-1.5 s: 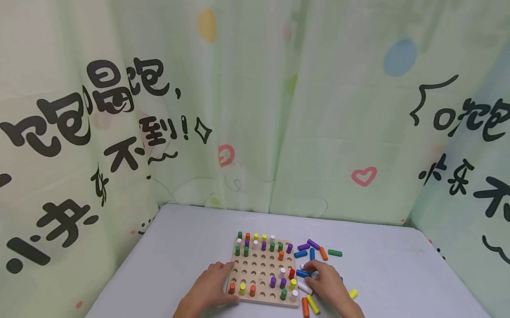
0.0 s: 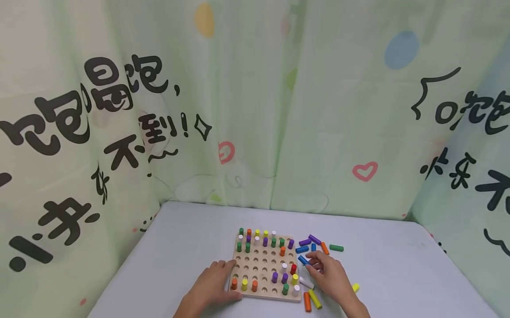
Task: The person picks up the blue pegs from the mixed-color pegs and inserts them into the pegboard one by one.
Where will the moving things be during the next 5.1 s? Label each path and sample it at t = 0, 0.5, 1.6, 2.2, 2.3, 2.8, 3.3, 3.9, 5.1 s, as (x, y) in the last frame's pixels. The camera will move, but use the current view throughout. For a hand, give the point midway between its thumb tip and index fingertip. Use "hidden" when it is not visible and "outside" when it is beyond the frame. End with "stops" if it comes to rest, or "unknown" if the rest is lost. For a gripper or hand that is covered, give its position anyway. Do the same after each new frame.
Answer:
blue wooden peg: (304, 261) (292, 257) (266, 258) (255, 258) (255, 258) (252, 258) (247, 257) (240, 258) (239, 255)
right hand: (311, 259) (300, 255) (272, 257) (263, 257) (261, 257) (259, 256) (256, 257) (250, 253) (249, 251)

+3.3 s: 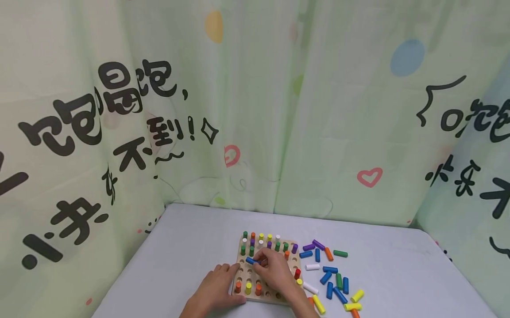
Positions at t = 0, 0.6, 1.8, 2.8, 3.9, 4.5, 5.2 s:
right hand: (260, 260) (254, 256) (253, 254) (260, 265) (280, 272) (296, 272) (311, 282)

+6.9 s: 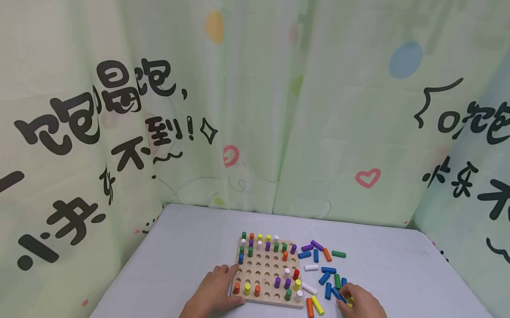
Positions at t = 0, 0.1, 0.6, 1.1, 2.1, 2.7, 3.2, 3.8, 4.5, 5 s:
blue wooden peg: (338, 295) (338, 295) (338, 295) (337, 290) (315, 272) (298, 266) (285, 262) (274, 264) (264, 263) (259, 264)
right hand: (342, 299) (343, 299) (344, 299) (343, 293) (320, 274) (306, 268) (293, 263) (280, 264) (272, 263) (268, 262)

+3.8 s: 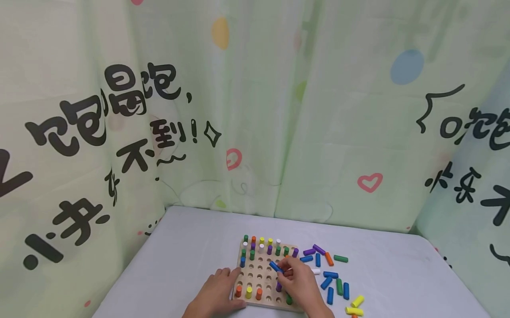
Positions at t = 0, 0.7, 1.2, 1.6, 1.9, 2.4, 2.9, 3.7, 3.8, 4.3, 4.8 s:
blue wooden peg: (276, 268) (266, 267) (261, 267) (257, 267) (255, 268) (252, 265) stops
right hand: (282, 267) (274, 267) (270, 266) (266, 263) (264, 261) (260, 257) (258, 259) (264, 268) (266, 270) (280, 282) (300, 289)

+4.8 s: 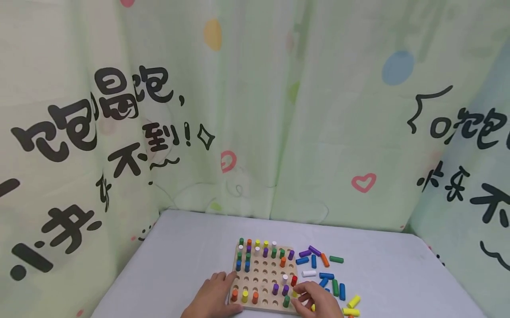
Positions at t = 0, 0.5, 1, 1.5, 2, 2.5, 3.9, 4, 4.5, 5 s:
blue wooden peg: (326, 297) (326, 297) (326, 297) (326, 297) (327, 295) (327, 295) (314, 281) (311, 279) (297, 274) (284, 272)
right hand: (296, 291) (308, 295) (319, 296) (327, 296) (330, 298) (329, 298) (321, 285) (318, 283) (305, 276) (294, 272)

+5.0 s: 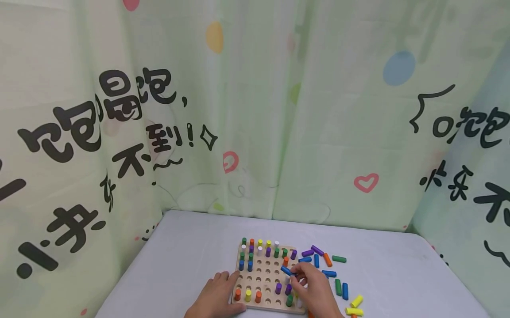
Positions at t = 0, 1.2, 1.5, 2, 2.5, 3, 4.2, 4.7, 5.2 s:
blue wooden peg: (287, 271) (272, 270) (268, 272) (263, 270) (260, 269) stops
right hand: (296, 272) (280, 270) (277, 270) (271, 265) (266, 262) (266, 260) (288, 273) (303, 279) (312, 284)

